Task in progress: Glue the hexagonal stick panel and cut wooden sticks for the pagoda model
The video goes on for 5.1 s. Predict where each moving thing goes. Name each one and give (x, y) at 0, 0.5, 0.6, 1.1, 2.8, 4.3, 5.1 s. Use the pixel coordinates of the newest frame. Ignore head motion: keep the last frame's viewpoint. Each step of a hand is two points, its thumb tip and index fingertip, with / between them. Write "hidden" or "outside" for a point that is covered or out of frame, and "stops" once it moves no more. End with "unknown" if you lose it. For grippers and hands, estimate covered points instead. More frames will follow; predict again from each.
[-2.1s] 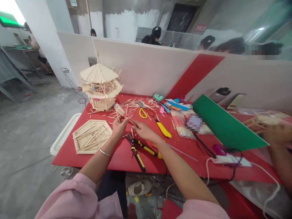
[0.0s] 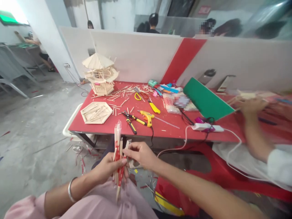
bundle of wooden chopsticks: (119, 159) (99, 177) (95, 187) (82, 216) outside (65, 185) (78, 159)
red and clear chopstick wrappers: (119, 156) (102, 173) (99, 180) (85, 205) outside (59, 216) (78, 201)
left hand: (128, 159)/(128, 168) (107, 190)/(111, 198) (105, 200)/(109, 207) outside outside unknown
right hand: (122, 150)/(127, 156) (100, 185)/(106, 183) (93, 190)/(98, 184) (76, 196)/(79, 198) (66, 217)/(78, 202) (39, 196)/(63, 182) (66, 173)/(81, 168)

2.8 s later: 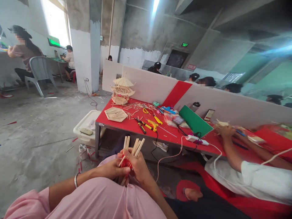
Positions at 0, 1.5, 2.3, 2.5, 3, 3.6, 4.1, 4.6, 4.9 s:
bundle of wooden chopsticks: (129, 159) (128, 128) (130, 121) (125, 115) (118, 109) (123, 102) (107, 102) (133, 110) (133, 110)
red and clear chopstick wrappers: (127, 163) (129, 138) (132, 139) (133, 136) (133, 135) (138, 135) (87, 148) stops
right hand: (123, 147)/(120, 151) (121, 126)/(120, 132) (128, 124)/(125, 131) (130, 121)/(130, 129) (131, 123)/(129, 131) (135, 125)/(135, 131) (115, 132)/(115, 133) (140, 115)/(135, 117) (142, 126)/(143, 121)

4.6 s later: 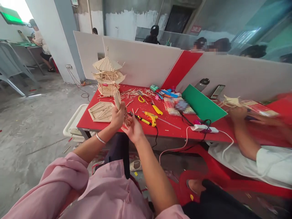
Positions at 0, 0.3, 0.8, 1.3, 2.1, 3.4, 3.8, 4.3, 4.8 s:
bundle of wooden chopsticks: (120, 108) (122, 105) (126, 115) (121, 104) (117, 99) (114, 99) stops
black and yellow snips: (139, 118) (135, 118) (138, 118) (134, 122) (132, 120) stops
handful of short stick pieces: hidden (134, 110) (134, 110) (134, 110) (133, 110) (124, 106) (126, 105) (126, 109) (125, 110)
left hand: (126, 99)/(123, 111) (130, 101)/(125, 105) (133, 115)/(132, 115) (129, 101)/(126, 103) (121, 94)/(121, 97) (118, 93)/(118, 97) stops
right hand: (131, 113)/(126, 115) (137, 123)/(138, 116) (138, 125)/(141, 121) (136, 131)/(137, 123) (135, 111)/(135, 110) (124, 106)/(126, 107) (127, 105)/(127, 107) (129, 110)/(127, 111) (128, 112)/(126, 112)

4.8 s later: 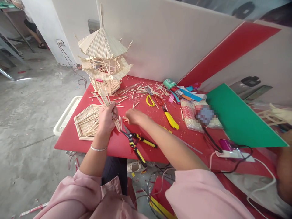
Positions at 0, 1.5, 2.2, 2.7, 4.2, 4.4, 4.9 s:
bundle of wooden chopsticks: (109, 109) (110, 110) (112, 110) (115, 112) (114, 112) (113, 112) (106, 110)
handful of short stick pieces: (126, 118) hidden (122, 105) (180, 113) stops
left hand: (117, 100)/(115, 106) (117, 101)/(116, 106) (119, 102)/(119, 106) (123, 105)/(122, 108) (121, 104)/(121, 108) (120, 104)/(120, 107) (111, 101)/(111, 105)

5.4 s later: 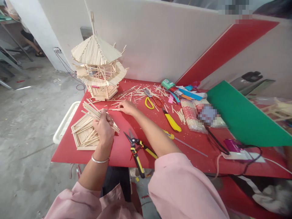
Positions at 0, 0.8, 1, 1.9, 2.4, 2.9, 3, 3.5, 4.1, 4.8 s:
bundle of wooden chopsticks: (101, 117) (101, 118) (102, 119) (109, 118) (112, 119) (131, 119) (130, 119) (132, 119) (139, 128) (136, 134)
black and yellow snips: (136, 145) (136, 145) (136, 145) (136, 145) (136, 145) (136, 145) (138, 146) (152, 136) (161, 146) (160, 146)
left hand: (106, 107)/(106, 112) (107, 107)/(108, 112) (109, 107)/(109, 112) (117, 108)/(117, 113) (117, 111)/(116, 116) (132, 116)/(127, 123) (131, 116)/(126, 123) (129, 116)/(125, 122) (131, 126)/(130, 128) (131, 123)/(130, 127)
right hand: (118, 110)/(119, 109) (161, 108)/(164, 107) (170, 109)/(173, 109) (159, 95)/(163, 95) (148, 112)/(148, 109) (139, 172)/(142, 145) (143, 169)/(145, 144) (153, 147)/(158, 136) (159, 163)/(155, 148) (157, 160)/(156, 153)

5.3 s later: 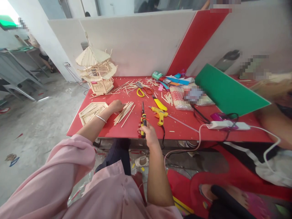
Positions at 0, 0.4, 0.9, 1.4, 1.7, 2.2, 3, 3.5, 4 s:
black and yellow snips: (143, 119) (144, 119) (143, 119) (144, 119) (146, 119) (148, 111) (138, 117) (138, 117) (145, 114)
single wooden chopstick: hidden hidden hidden (126, 102) (135, 116) (126, 110) (127, 111) (128, 112) (133, 106)
left hand: (126, 105)/(122, 111) (133, 118)/(126, 110) (129, 116)/(127, 112) (127, 106)/(128, 107) (130, 118)/(132, 120) (126, 119)/(127, 120) (127, 120)/(129, 120) (127, 121)/(129, 119) (124, 115)/(126, 115)
right hand: (140, 127)/(141, 125) (140, 127)/(141, 125) (140, 127)/(141, 125) (140, 129)/(141, 125) (140, 130)/(141, 123) (151, 124)/(148, 109) (144, 128)/(145, 113) (143, 126)/(145, 114) (151, 127)/(147, 114)

